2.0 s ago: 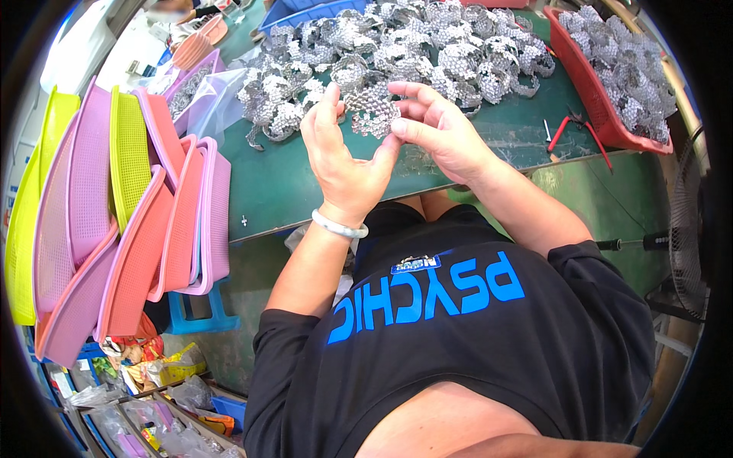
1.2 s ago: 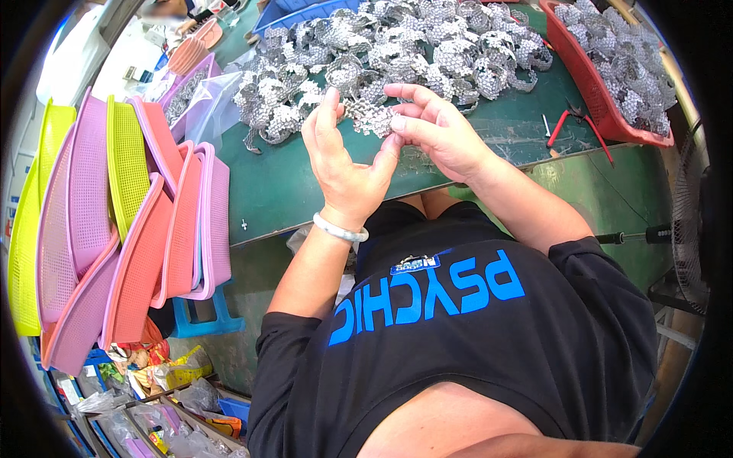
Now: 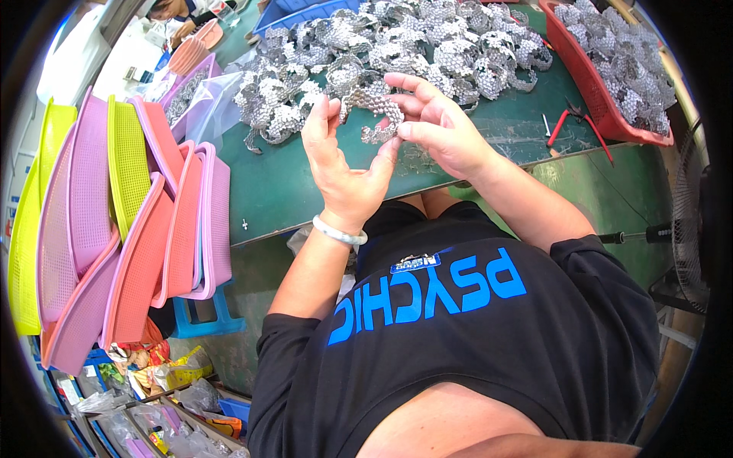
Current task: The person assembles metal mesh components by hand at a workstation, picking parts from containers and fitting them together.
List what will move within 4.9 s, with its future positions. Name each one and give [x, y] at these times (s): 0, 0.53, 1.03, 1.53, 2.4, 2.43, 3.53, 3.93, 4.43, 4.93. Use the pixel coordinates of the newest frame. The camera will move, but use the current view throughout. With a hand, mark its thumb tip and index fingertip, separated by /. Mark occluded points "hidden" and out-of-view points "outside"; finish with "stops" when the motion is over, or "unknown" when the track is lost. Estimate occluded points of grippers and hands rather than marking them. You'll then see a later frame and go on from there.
silver metal mesh cuff: [373, 113] [362, 122] [314, 144] [293, 166] hidden hidden hidden hidden hidden hidden
left hand: [392, 140]/[324, 99] [383, 151]/[308, 107] [289, 156]/[314, 139] [267, 180]/[303, 159] [321, 248]/[319, 254] [317, 249]/[315, 253] [280, 250]/[271, 248] [305, 241]/[296, 234] [340, 241]/[329, 231] [345, 241]/[339, 227]
right hand: [402, 130]/[385, 81] [390, 145]/[383, 78] [397, 140]/[380, 94] [420, 128]/[404, 95] [550, 143]/[547, 110] [557, 148]/[555, 116] [595, 188]/[595, 171] [587, 170]/[589, 148] [518, 65]/[514, 52] [453, 17]/[434, 8]

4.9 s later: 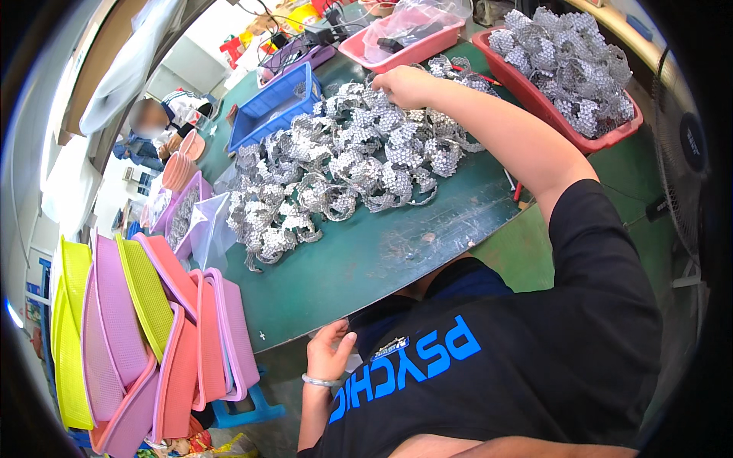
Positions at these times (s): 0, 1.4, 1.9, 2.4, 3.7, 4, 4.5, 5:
silver metal mesh cuff: [376, 96] [334, 181] [327, 239] [342, 242] [342, 253] [336, 254] [330, 254] [335, 248]
left hand: [351, 335]/[344, 323] [345, 271]/[346, 249] [335, 255]/[343, 245] [365, 255]/[361, 247] [368, 262]/[362, 256] [359, 263]/[358, 255] [326, 269]/[338, 258] [311, 266]/[329, 256]
right hand: [397, 94]/[378, 90] [358, 171]/[339, 159] [362, 238]/[337, 202] [359, 259]/[332, 206] [365, 260]/[332, 222] [365, 258]/[333, 222] [370, 251]/[340, 213] [365, 244]/[341, 213]

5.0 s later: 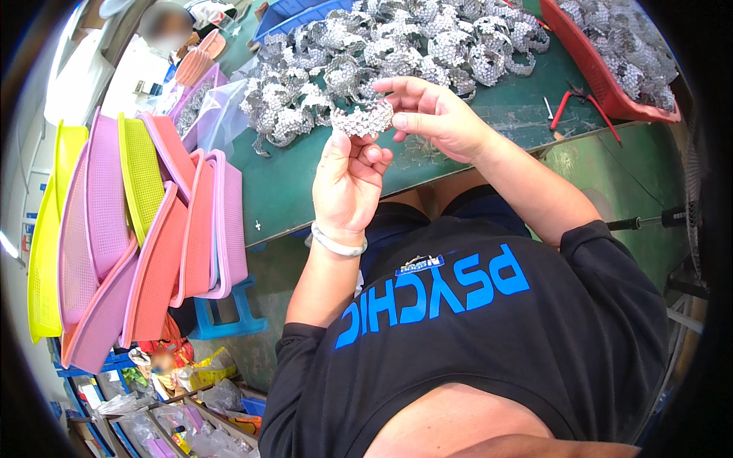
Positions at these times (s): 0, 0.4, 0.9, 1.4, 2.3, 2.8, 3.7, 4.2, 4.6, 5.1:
silver metal mesh cuff: [362, 119] [362, 117] [369, 113] [361, 108] outside hidden hidden hidden hidden hidden
left hand: [332, 134]/[354, 125] [329, 130]/[351, 122] [340, 125]/[348, 119] [350, 131]/[344, 118] [384, 163]/[372, 130] [378, 176]/[373, 149] [377, 178]/[374, 154] stops
right hand: [397, 119]/[374, 88] [392, 119]/[373, 85] [386, 121]/[381, 77] [376, 130]/[376, 77] [550, 36]/[553, 13] unknown

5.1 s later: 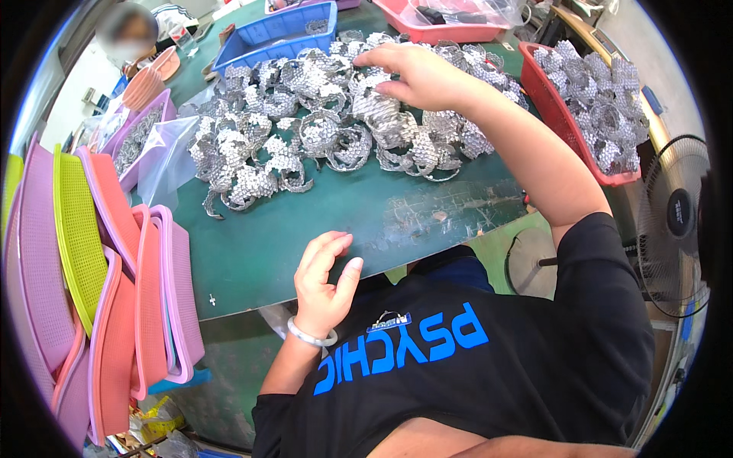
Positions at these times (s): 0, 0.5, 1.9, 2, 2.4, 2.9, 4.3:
silver metal mesh cuff: [321, 77] [321, 77] [304, 107] [324, 129] [354, 168] [353, 173] [371, 178]
left hand: [353, 261]/[349, 239] [354, 263]/[351, 242] [326, 130]/[271, 70] [346, 152]/[286, 87] [367, 195]/[316, 129] [360, 198]/[321, 142] [379, 205]/[333, 147]
right hand: [383, 90]/[360, 64] [393, 105]/[372, 91] [415, 149]/[398, 127] [401, 161]/[385, 129] [383, 185]/[375, 130] [381, 202]/[373, 143] [405, 171]/[382, 145]

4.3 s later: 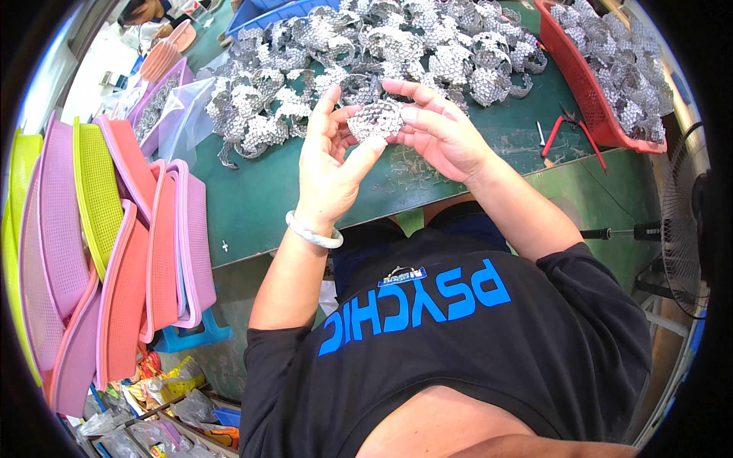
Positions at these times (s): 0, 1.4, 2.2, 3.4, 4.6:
silver metal mesh cuff: [376, 120] [375, 123] [378, 131] [378, 133] [380, 139]
left hand: [381, 143]/[336, 90] [389, 141]/[337, 87] [374, 145]/[348, 114] [389, 156]/[354, 110] [394, 164]/[333, 93]
right hand: [408, 110]/[386, 87] [383, 145]/[392, 86] [405, 137]/[386, 92] [390, 151]/[377, 91] [394, 157]/[384, 87]

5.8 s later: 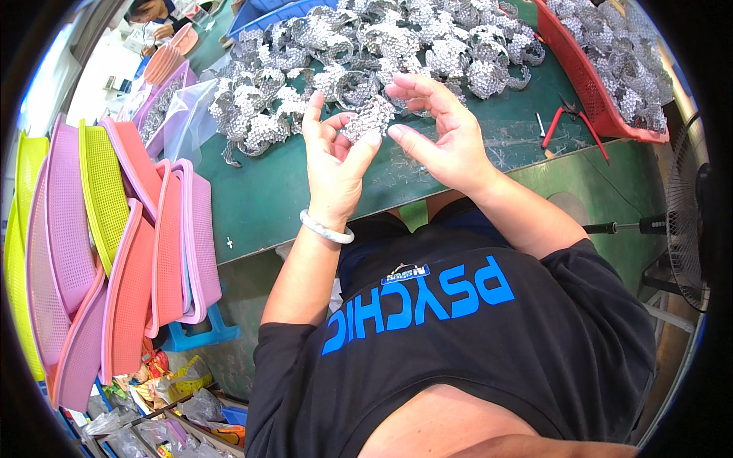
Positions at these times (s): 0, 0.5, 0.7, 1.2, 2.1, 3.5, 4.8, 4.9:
silver metal mesh cuff: [369, 119] [366, 121] [365, 122] [372, 119] [376, 120] [375, 115] [386, 124] [387, 123]
left hand: [377, 137]/[320, 97] [382, 134]/[312, 96] [386, 135]/[311, 95] [380, 140]/[312, 95] [391, 141]/[328, 92] [383, 149]/[321, 101] [381, 145]/[336, 104] [381, 145]/[337, 105]
right hand: [393, 132]/[398, 80] [395, 129]/[395, 84] [393, 128]/[394, 84] [401, 113]/[399, 78] [394, 127]/[399, 77] [400, 136]/[402, 65] [408, 126]/[403, 81] [408, 125]/[403, 82]

